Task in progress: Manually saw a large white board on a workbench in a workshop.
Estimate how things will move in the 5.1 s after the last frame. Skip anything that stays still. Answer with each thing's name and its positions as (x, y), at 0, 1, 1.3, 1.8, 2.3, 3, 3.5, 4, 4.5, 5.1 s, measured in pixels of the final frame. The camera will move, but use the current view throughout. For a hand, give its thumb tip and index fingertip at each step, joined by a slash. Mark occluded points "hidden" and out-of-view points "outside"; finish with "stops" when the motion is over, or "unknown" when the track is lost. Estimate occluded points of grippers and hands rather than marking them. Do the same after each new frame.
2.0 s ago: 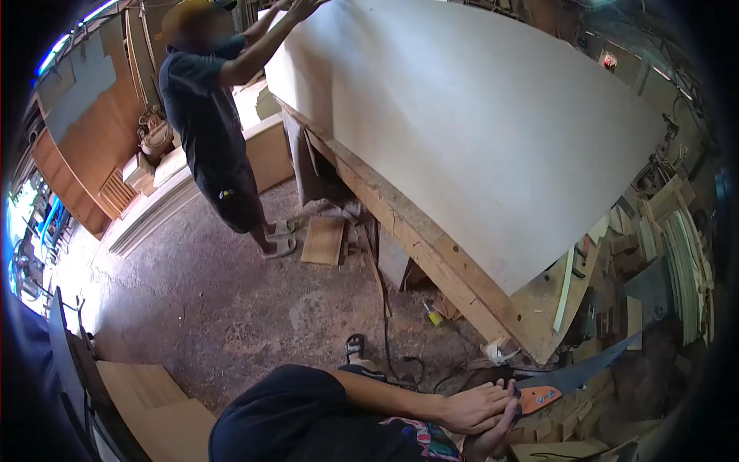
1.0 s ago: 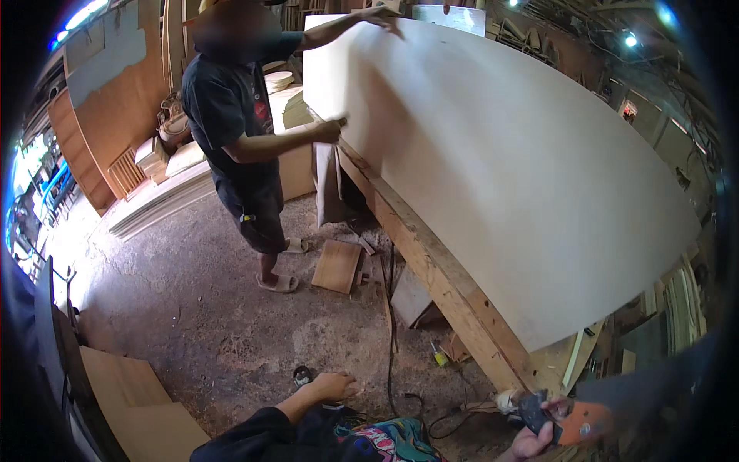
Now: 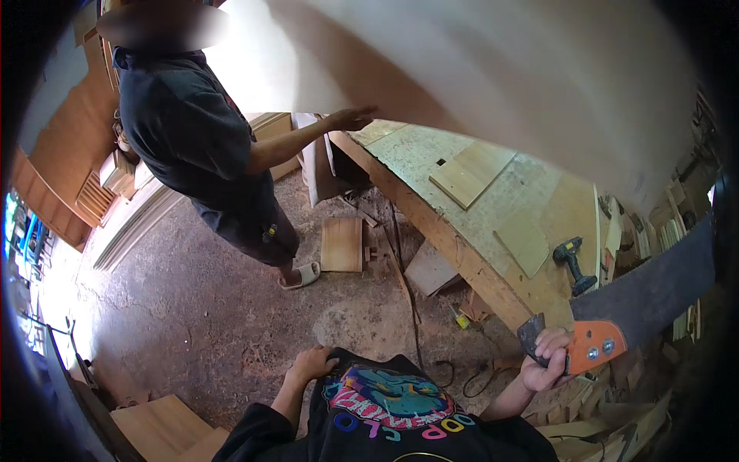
hand saw with orange handle: (635, 306) (630, 276) (648, 301) (640, 270) (640, 275) (669, 394) hidden (568, 338) (408, 205) (398, 165)
large white board: (473, 64) (473, 64) (473, 64) (473, 64) (473, 64) (399, 193) (458, 100) stops
left hand: (337, 361)/(331, 350) (342, 371)/(333, 362) (348, 357)/(339, 347) (346, 282)/(342, 267) (343, 346)/(338, 329) (423, 356)/(404, 331) (449, 375)/(457, 353) (246, 358)/(247, 362) (258, 383)/(261, 389) (285, 394)/(286, 395)
right hand: (560, 349)/(549, 353) (558, 332)/(548, 337) (563, 351)/(555, 353) (554, 330)/(552, 328) (548, 338)/(547, 336) (624, 413)/(617, 410) outside (479, 411)/(476, 410) (411, 254)/(418, 245) (402, 193)/(408, 191)

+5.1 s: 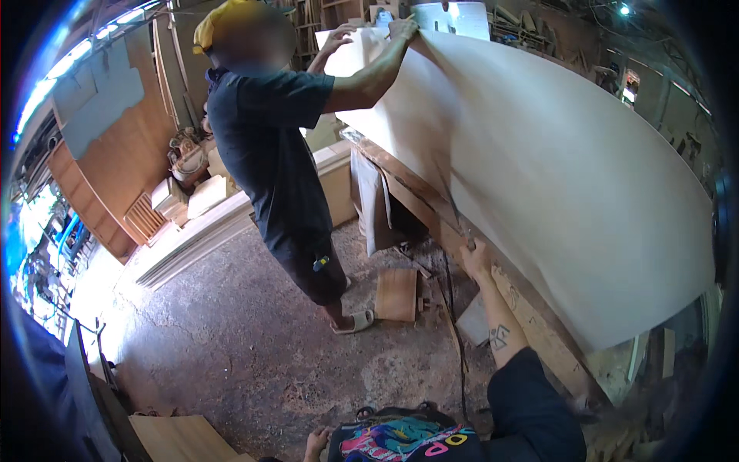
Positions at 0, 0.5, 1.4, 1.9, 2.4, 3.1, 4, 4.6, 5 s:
hand saw with orange handle: (458, 219) (446, 261) (440, 313) (438, 315) (467, 261) (489, 226) (435, 185) (443, 185) (480, 116)
large white board: (520, 162) (520, 162) (520, 162) (520, 162) (520, 162) (520, 162) (520, 162) (486, 101) (467, 101)
left hand: (328, 431)/(329, 432) (332, 426)/(331, 427) (354, 308)/(355, 307) (398, 34)/(423, 29) (362, 326)/(359, 328) (340, 339)/(339, 339) (378, 229)/(380, 227) (447, 47)/(445, 43) (452, 49)/(447, 52)
right hand: (463, 246)/(467, 244) (459, 294)/(460, 289) (422, 351)/(427, 353) (423, 340)/(433, 340) (458, 315)/(470, 304) (465, 276)/(479, 264) (430, 222)/(443, 209) (448, 234)/(457, 223) (458, 157)/(471, 149)

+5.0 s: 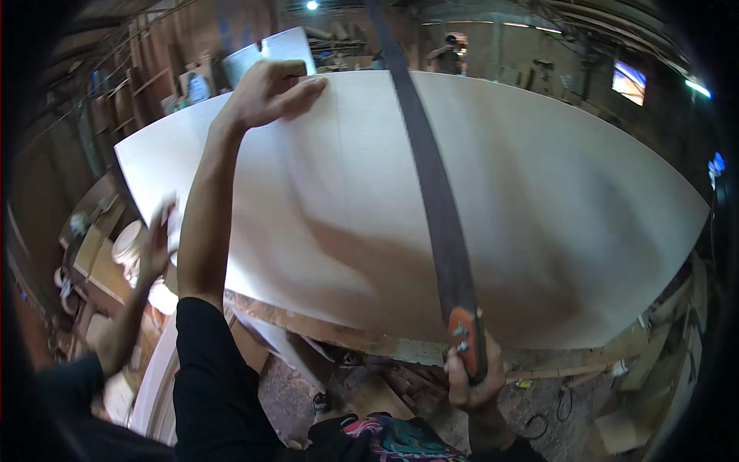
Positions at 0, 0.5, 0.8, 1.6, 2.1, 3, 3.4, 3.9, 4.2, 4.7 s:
hand saw with orange handle: (443, 231) (390, 127) (362, 119) (381, 193) (364, 91) (338, 134) (338, 164) (339, 108) (337, 216) (312, 235)
large white board: (404, 208) (387, 204) (384, 205) (383, 202) (383, 206) (376, 211) (374, 208) (379, 215) stops
left hand: (322, 83)/(306, 94) (359, 71)/(342, 80) (353, 74)/(342, 72) (356, 63)/(349, 74) (346, 49)/(341, 73) (335, 58)/(327, 79) (334, 59)/(324, 80) (327, 59)/(320, 79) (327, 55)/(321, 75) (324, 66)/(318, 78)
right hand: (453, 359)/(466, 325) (359, 230)/(390, 207) (336, 224)/(365, 197) (333, 296)/(353, 284) (344, 189)/(359, 180) (310, 237)/(332, 237) (305, 273)/(326, 271) (315, 226)/(339, 227) (295, 319)/(317, 315) (282, 360)/(287, 339)

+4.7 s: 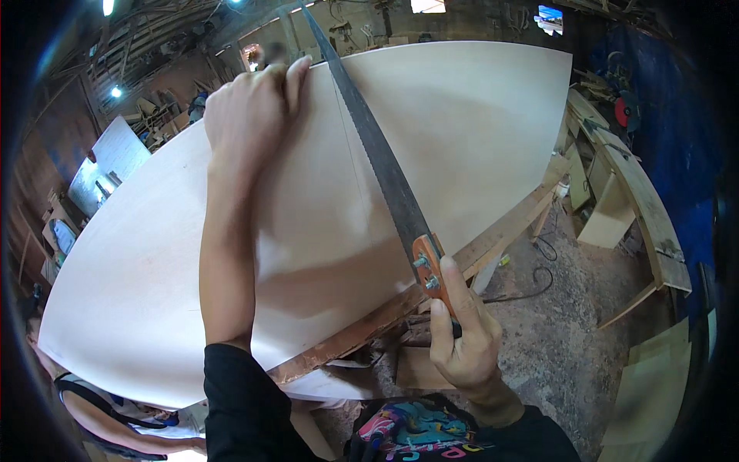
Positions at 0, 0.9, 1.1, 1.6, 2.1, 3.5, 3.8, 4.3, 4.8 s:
hand saw with orange handle: (390, 185) (347, 82) (369, 168) (363, 165) (377, 172) (345, 84) (357, 142) (345, 70) (377, 197)
left hand: (308, 66)/(279, 87) (303, 60)/(277, 82) (298, 64)/(271, 86) (292, 67)/(264, 89) (302, 66)/(274, 88) (300, 61)/(275, 74) (292, 66)/(267, 81) (305, 59)/(276, 76) (298, 62)/(271, 77)
right hand: (435, 303)/(447, 258) (382, 157)/(382, 107) (410, 262)/(417, 215) (411, 272)/(412, 227) (415, 277)/(425, 231) (366, 153)/(379, 132) (386, 244)/(404, 215) (366, 131)/(381, 104) (412, 314)/(433, 285)

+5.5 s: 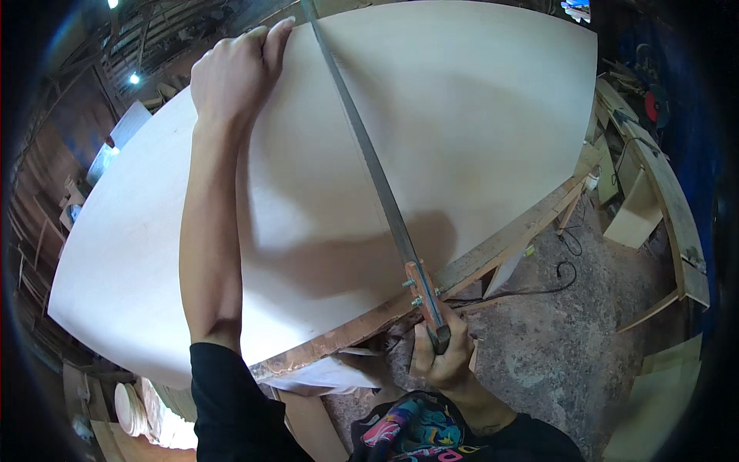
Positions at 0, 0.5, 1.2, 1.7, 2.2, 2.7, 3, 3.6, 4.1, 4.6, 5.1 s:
hand saw with orange handle: (381, 191) (363, 144) (335, 63) (335, 48) (374, 193) (382, 185) (353, 82) (332, 42) (331, 81) (387, 191) (362, 114)
large white board: (333, 173) (331, 169) (340, 174) (354, 180) (348, 171) (335, 176) (344, 172) (341, 169) (329, 178) (342, 179) (335, 184)
left hand: (291, 26)/(269, 40) (281, 28)/(260, 49) (274, 14)/(265, 38) (299, 62)/(272, 58) (289, 71)/(262, 63) (299, 80)/(276, 66) (298, 74)/(276, 62) (304, 70)/(281, 54) (296, 80)/(273, 65) (303, 77)/(282, 62) (313, 74)/(287, 60)
right hand: (411, 321)/(436, 296) (393, 265)/(415, 232) (357, 160)/(381, 113) (359, 152)/(380, 122) (428, 340)/(452, 304) (439, 334)/(460, 287) (398, 180)/(407, 114) (369, 134)/(375, 72) (374, 180)/(378, 116) (428, 310)/(448, 273) (400, 219)/(412, 159)

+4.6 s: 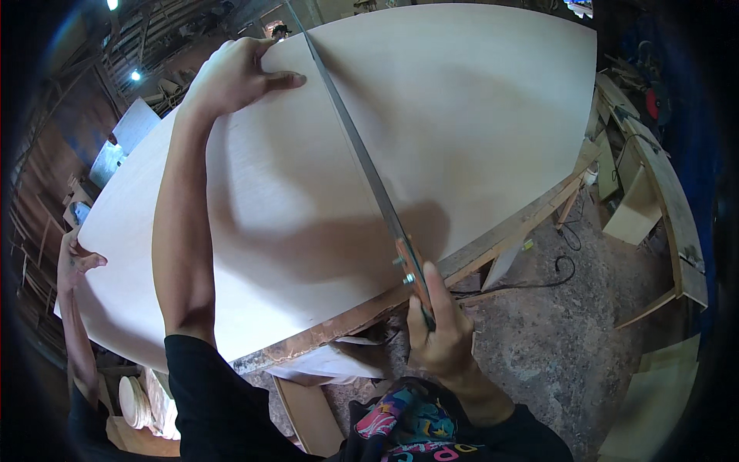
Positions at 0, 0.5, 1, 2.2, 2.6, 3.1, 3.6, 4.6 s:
hand saw with orange handle: (374, 185) (348, 114) (325, 40) (372, 188) (319, 57) (378, 192) (356, 160) (372, 188)
right hand: (413, 296)/(429, 260) (385, 210)/(394, 156) (365, 132)/(363, 72) (409, 296)/(415, 267) (358, 143)/(356, 87) (419, 293)/(425, 265) (396, 264)/(404, 230) (405, 283)/(414, 255)

